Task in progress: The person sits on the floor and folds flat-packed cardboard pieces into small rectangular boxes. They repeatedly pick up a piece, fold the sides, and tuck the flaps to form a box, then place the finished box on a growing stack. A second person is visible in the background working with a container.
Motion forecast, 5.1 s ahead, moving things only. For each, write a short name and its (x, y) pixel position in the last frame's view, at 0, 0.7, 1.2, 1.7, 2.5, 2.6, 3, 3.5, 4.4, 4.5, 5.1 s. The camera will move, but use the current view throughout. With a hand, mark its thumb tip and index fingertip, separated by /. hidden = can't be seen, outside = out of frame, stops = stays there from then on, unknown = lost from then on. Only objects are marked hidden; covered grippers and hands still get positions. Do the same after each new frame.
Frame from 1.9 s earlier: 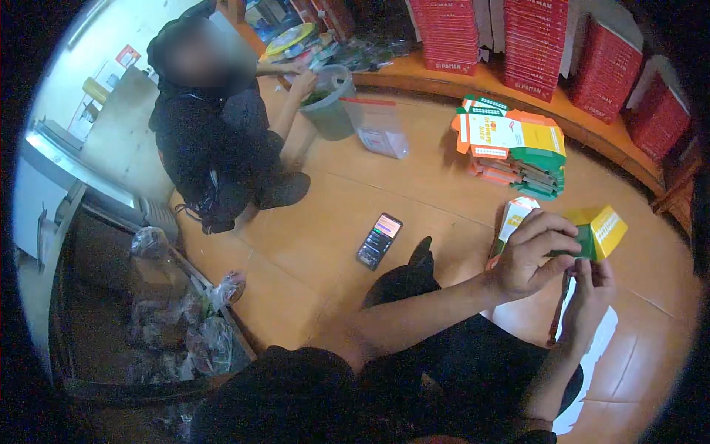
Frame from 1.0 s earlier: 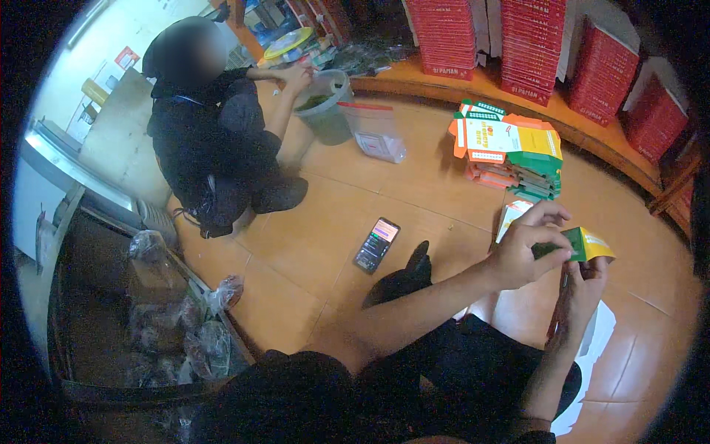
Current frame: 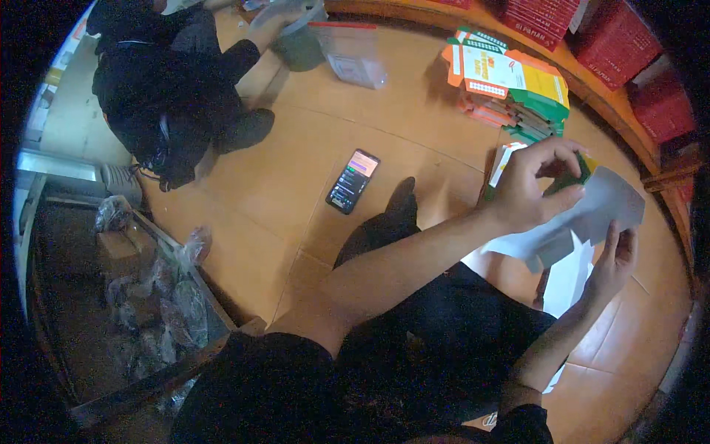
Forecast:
yellow, green and orange printed carton: (577, 213) (524, 257) (520, 250) (588, 198) (571, 184) (569, 184) (575, 177) (566, 176) (561, 181) (553, 173) (588, 218)
left hand: (578, 196)/(574, 172) (588, 202)/(577, 174) (571, 185)/(573, 170) (579, 189)/(576, 181) (561, 189)/(567, 183) (561, 192)/(569, 184) (553, 195)/(559, 188) (561, 204)/(573, 192) (576, 218)/(583, 201) (576, 219)/(582, 203) (564, 293)/(569, 280)
right hand: (619, 224)/(619, 214) (580, 221)/(584, 209) (568, 222)/(566, 212) (586, 234)/(590, 229) (576, 219)/(582, 211) (573, 217)/(580, 209) (566, 219)/(575, 211) (568, 224)/(578, 216) (579, 225)/(586, 215) (575, 226)/(584, 219) (626, 231)/(625, 220)

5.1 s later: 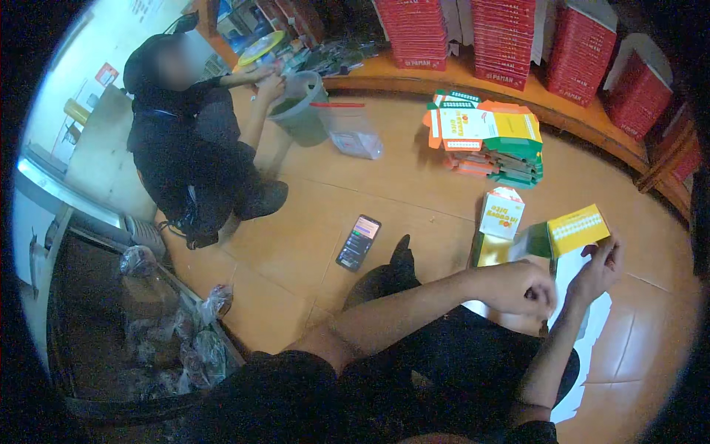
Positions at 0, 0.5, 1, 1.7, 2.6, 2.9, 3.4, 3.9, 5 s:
yellow, green and orange printed carton: (566, 236) (568, 194) (565, 238) (565, 244) (576, 262) (587, 251) (580, 254) (581, 257) (567, 256)
left hand: (548, 308)/(552, 296) (538, 240)/(541, 190) (526, 240)/(549, 220) (539, 227)/(541, 217) (543, 231)/(544, 225) (549, 235)/(547, 228) (545, 230)/(539, 227) (549, 236)/(539, 235) (540, 237)/(528, 232)
right hand: (605, 235)/(604, 225) (531, 238)/(546, 222) (579, 238)/(562, 217) (559, 234)/(558, 219) (552, 234)/(560, 223) (581, 234)/(571, 217) (589, 242)/(586, 230) (581, 245)/(585, 234) (551, 237)/(557, 226)

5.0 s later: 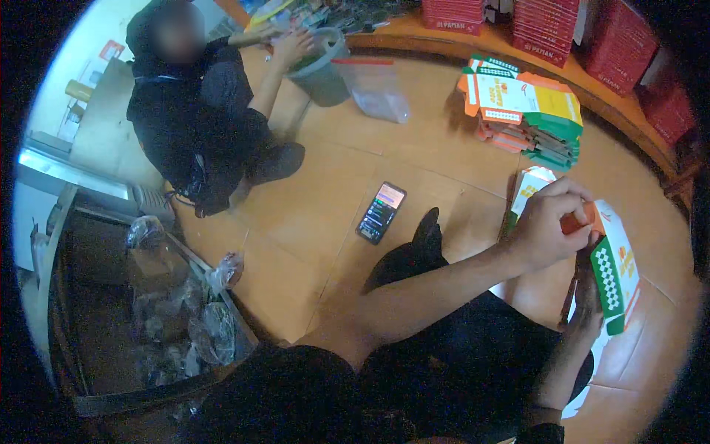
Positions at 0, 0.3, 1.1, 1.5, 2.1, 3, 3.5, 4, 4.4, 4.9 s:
yellow, green and orange printed carton: (608, 258) (602, 252) (622, 239) (607, 238) (605, 250) (595, 264) (602, 257) (590, 223) (533, 194) (542, 177)
left hand: (587, 234)/(576, 226) (587, 238)/(576, 233) (587, 242)/(577, 239) (585, 221)/(581, 214) (585, 229)/(578, 227) (583, 239)/(579, 231) (574, 216)/(567, 207) (554, 176)/(547, 176) (578, 217)/(574, 205) (560, 214)/(559, 201)
right hand: (593, 233)/(597, 221) (599, 237)/(596, 218) (604, 231)/(612, 225) (592, 226)/(598, 218) (585, 236)/(591, 213) (604, 258)/(599, 233) (596, 247)/(595, 225) (608, 230)/(606, 217) (578, 228)/(584, 220) (577, 223)/(578, 222)

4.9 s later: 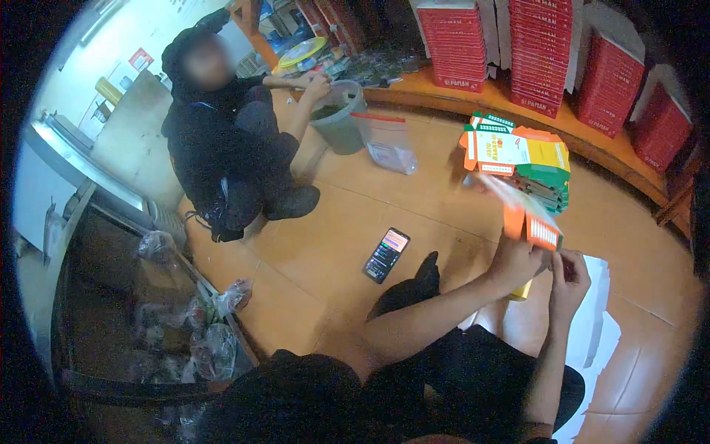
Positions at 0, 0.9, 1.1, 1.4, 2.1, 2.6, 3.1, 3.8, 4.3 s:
yellow, green and orange printed carton: (525, 220) (533, 270) (522, 262) (529, 264) (527, 233) (512, 235) (521, 222) (534, 271) (555, 258)
left hand: (542, 251)/(541, 241) (545, 261)/(544, 251) (544, 262)/(542, 252) (546, 263)/(544, 254) (555, 250)/(550, 246) (539, 239)/(537, 234) (544, 245)/(540, 236) (555, 278)/(557, 264) (544, 233)/(538, 217)
right hand: (556, 257)/(557, 257) (560, 256)/(560, 253) (559, 257)/(561, 254) (560, 258)/(568, 249) (556, 259)/(561, 245) (555, 261)/(565, 244) (553, 259)/(561, 249) (559, 257)/(566, 246) (555, 262)/(560, 259)

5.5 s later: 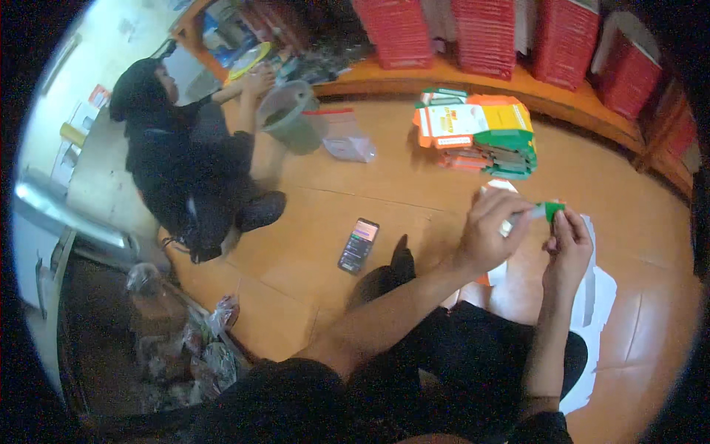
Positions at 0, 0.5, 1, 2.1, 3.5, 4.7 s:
yellow, green and orange printed carton: (521, 228) (521, 250) (522, 246) (515, 215) (473, 215) (502, 279)
left hand: (526, 215)/(526, 206) (525, 217)/(529, 208) (527, 224)/(531, 214) (521, 205)/(516, 198) (525, 224)/(518, 217) (515, 209)/(501, 225)
right hand: (560, 213)/(558, 207) (536, 218)/(531, 214) (531, 218)/(532, 214) (535, 219)/(537, 218) (528, 230)/(534, 222) (540, 219)/(537, 235)

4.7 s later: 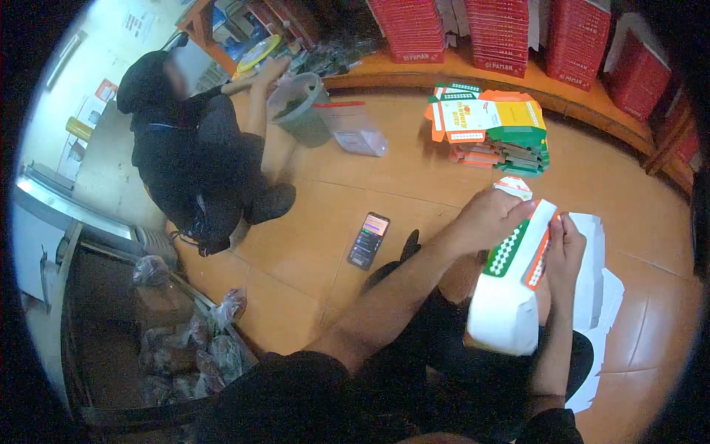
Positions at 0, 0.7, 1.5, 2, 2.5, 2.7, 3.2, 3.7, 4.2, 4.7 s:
yellow, green and orange printed carton: (513, 277) (533, 204) (568, 223) (550, 272) (523, 211) (530, 204) (503, 212) (501, 216) (515, 220) (515, 220)
left hand: (529, 207)/(514, 223) (487, 159)/(485, 185) (555, 242)/(553, 242) (544, 260)/(560, 234) (532, 202)/(510, 180) (523, 207)/(507, 177) (490, 159)/(482, 149) (495, 165)/(489, 155) (495, 171)/(487, 155) (499, 179)/(491, 161)
right hand: (553, 218)/(549, 234) (594, 240)/(561, 204) (594, 208)/(577, 210) (568, 228)/(570, 206) (512, 241)/(577, 190) (504, 218)/(578, 181) (490, 241)/(536, 212) (487, 232)/(507, 212) (559, 230)/(571, 226) (579, 244)/(582, 252)

